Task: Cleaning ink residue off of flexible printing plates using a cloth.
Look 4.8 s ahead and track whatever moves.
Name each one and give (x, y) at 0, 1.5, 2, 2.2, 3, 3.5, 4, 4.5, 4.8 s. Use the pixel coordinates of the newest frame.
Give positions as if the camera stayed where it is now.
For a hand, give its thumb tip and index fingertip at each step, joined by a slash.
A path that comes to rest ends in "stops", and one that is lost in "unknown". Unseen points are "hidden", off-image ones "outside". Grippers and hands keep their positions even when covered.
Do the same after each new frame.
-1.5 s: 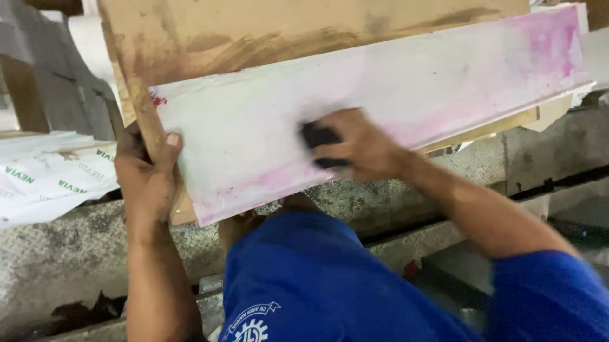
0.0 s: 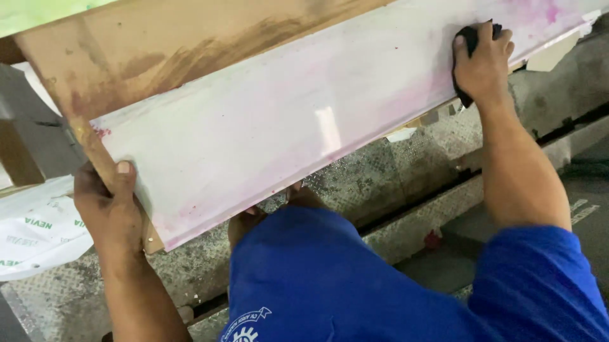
black cleaning cloth: (470, 55) (408, 3) (501, 51) (452, 72) (395, 34) (111, 112) (139, 89) (119, 105) (172, 153)
long translucent plate with pink ink stains: (328, 100) (336, 87) (331, 100) (329, 98) (346, 93) (331, 86) (311, 94) (319, 98) (305, 102)
left hand: (130, 164)/(113, 155) (130, 152)/(117, 141) (135, 162)/(115, 146) (135, 156)/(118, 150) (118, 145)/(111, 133) (107, 146)/(115, 136) (106, 145)/(106, 134) (127, 143)/(124, 132) (128, 143)/(122, 132)
right hand: (455, 48)/(470, 29) (391, 27)/(398, 4) (474, 62)/(485, 47) (447, 79)/(453, 63) (383, 42)/(392, 14) (132, 136)/(108, 108) (150, 106)/(138, 79) (123, 131)/(112, 106) (176, 170)/(160, 156)

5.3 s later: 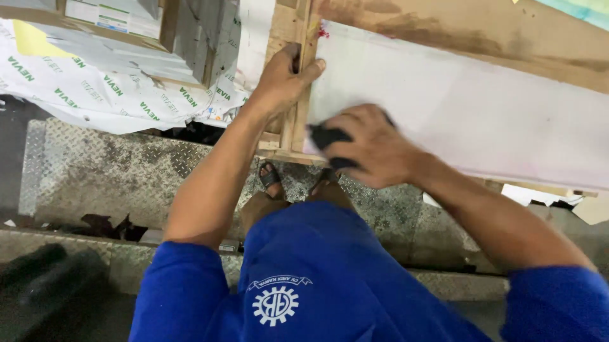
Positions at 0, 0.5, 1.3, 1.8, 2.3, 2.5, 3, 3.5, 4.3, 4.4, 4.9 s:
black cleaning cloth: (335, 141) (302, 132) (533, 272) (564, 240) (604, 197) outside (496, 144) outside (605, 129) outside (594, 124)
long translucent plate with pink ink stains: (466, 110) (460, 156) (460, 178) (502, 155) (555, 126) (580, 113) (518, 113) (483, 115) (457, 133) stops
left hand: (318, 63)/(305, 50) (321, 61)/(311, 54) (283, 51)/(273, 45) unknown
right hand: (339, 174)/(327, 155) (312, 167)/(303, 144) (513, 261)/(524, 263) unknown

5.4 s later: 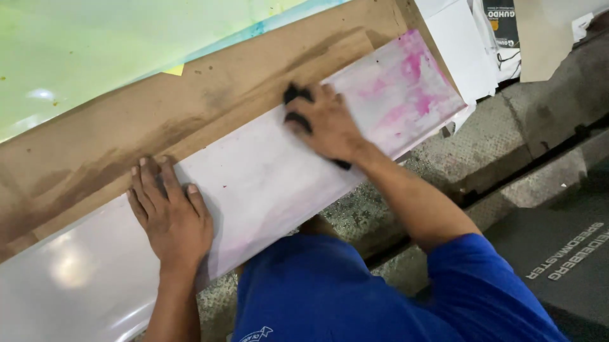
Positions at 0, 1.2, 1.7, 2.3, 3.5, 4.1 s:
black cleaning cloth: (301, 110) (365, 45) (354, 57) (377, 74) (301, 151) (404, 91)
long translucent plate with pink ink stains: (207, 209) (196, 217) (193, 225) (194, 223) (199, 221) (195, 219)
left hand: (190, 186)/(161, 157) (239, 155)/(231, 119) (240, 161)/(231, 125) (242, 157)/(232, 122) (238, 150)/(230, 116) (237, 155)/(227, 119)
right hand: (302, 111)/(305, 92) (342, 56)/(350, 37) (338, 65)/(343, 44) (357, 84)/(365, 67) (299, 170)/(297, 150) (377, 96)/(386, 81)

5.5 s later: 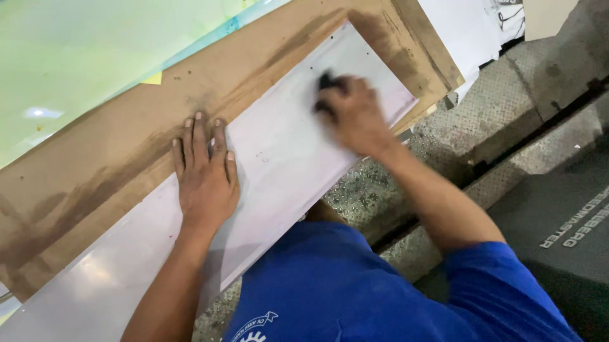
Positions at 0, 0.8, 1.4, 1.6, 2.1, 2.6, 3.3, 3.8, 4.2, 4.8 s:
black cleaning cloth: (329, 93) (346, 145) (355, 123) (395, 104) (486, 99) (484, 88) (356, 70) (374, 47) (368, 57) (372, 58)
long translucent plate with pink ink stains: (190, 223) (198, 214) (222, 203) (226, 211) (244, 189) (163, 197) (160, 197) stops
left hand: (229, 154)/(217, 119) (231, 154)/(220, 121) (239, 159)/(230, 127) (295, 222)/(284, 173) (237, 223)/(229, 193) (172, 134)/(149, 112) (211, 114)/(200, 84) (214, 114)/(199, 85) (214, 110)/(200, 81) (212, 108)/(197, 79)
right hand: (320, 122)/(321, 102) (347, 150)/(350, 133) (342, 148)/(345, 132) (376, 109)/(387, 98) (519, 79)/(506, 78) (527, 65)/(507, 72) (345, 82)/(354, 67) (356, 57)/(362, 35) (350, 69)/(359, 41) (353, 69)/(359, 43)

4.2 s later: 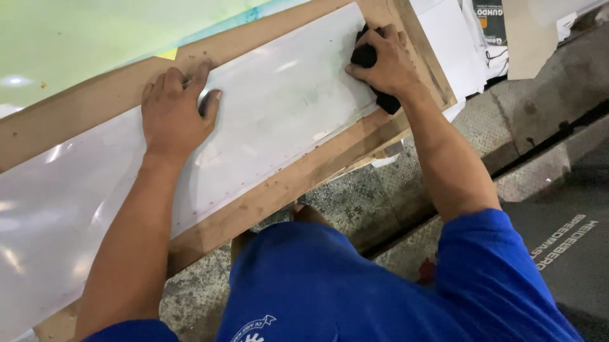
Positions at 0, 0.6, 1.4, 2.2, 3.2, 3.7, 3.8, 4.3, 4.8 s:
black cleaning cloth: (369, 63) (373, 63) (367, 61) (327, 48) (420, 83) (431, 85) (428, 86) (433, 86) (433, 85)
long translucent plate with pink ink stains: (152, 173) (156, 173) (152, 170) (154, 175) (155, 169) (182, 162) (183, 154) (219, 145) (241, 138)
left hand: (219, 95)/(209, 67) (218, 93)/(206, 64) (218, 94)/(207, 66) (217, 91)/(208, 65) (217, 89)/(206, 66) (294, 110)/(294, 86) (341, 125)/(347, 101) (380, 120)/(396, 99) (380, 121)/(398, 99)
right hand: (352, 72)/(362, 47) (354, 72)/(362, 49) (354, 67)/(362, 45) (316, 68)/(327, 45) (404, 87)/(415, 64) (423, 72)/(432, 54) (421, 73)/(430, 55) (426, 76)/(437, 58) (425, 78)/(439, 57)

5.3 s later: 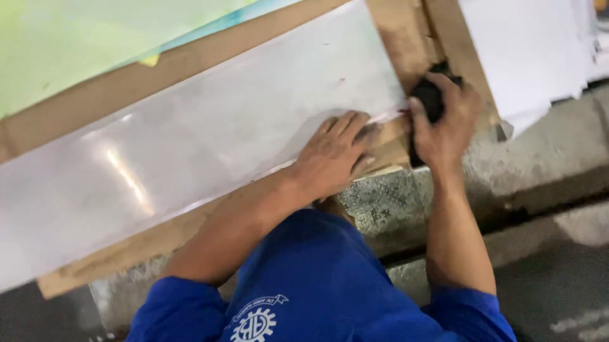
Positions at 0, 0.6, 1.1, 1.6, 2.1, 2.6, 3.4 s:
black cleaning cloth: (432, 99) (317, 61) (180, 90) (267, 71) (115, 206) (202, 85) (125, 220)
long translucent plate with pink ink stains: (157, 157) (102, 196) (93, 189) (132, 174) (145, 166) (167, 169) (179, 161)
left hand: (365, 157)/(369, 124) (133, 199)/(107, 174) (126, 194)/(101, 170) (92, 169)/(73, 147) (93, 156)/(73, 145) (108, 160)/(103, 147) (109, 153)/(105, 142)
right hand: (414, 104)/(435, 81) (302, 84)/(306, 43) (185, 115)/(169, 90) (270, 94)/(259, 70) (119, 218)/(96, 190) (200, 106)/(189, 84) (131, 220)/(116, 204)

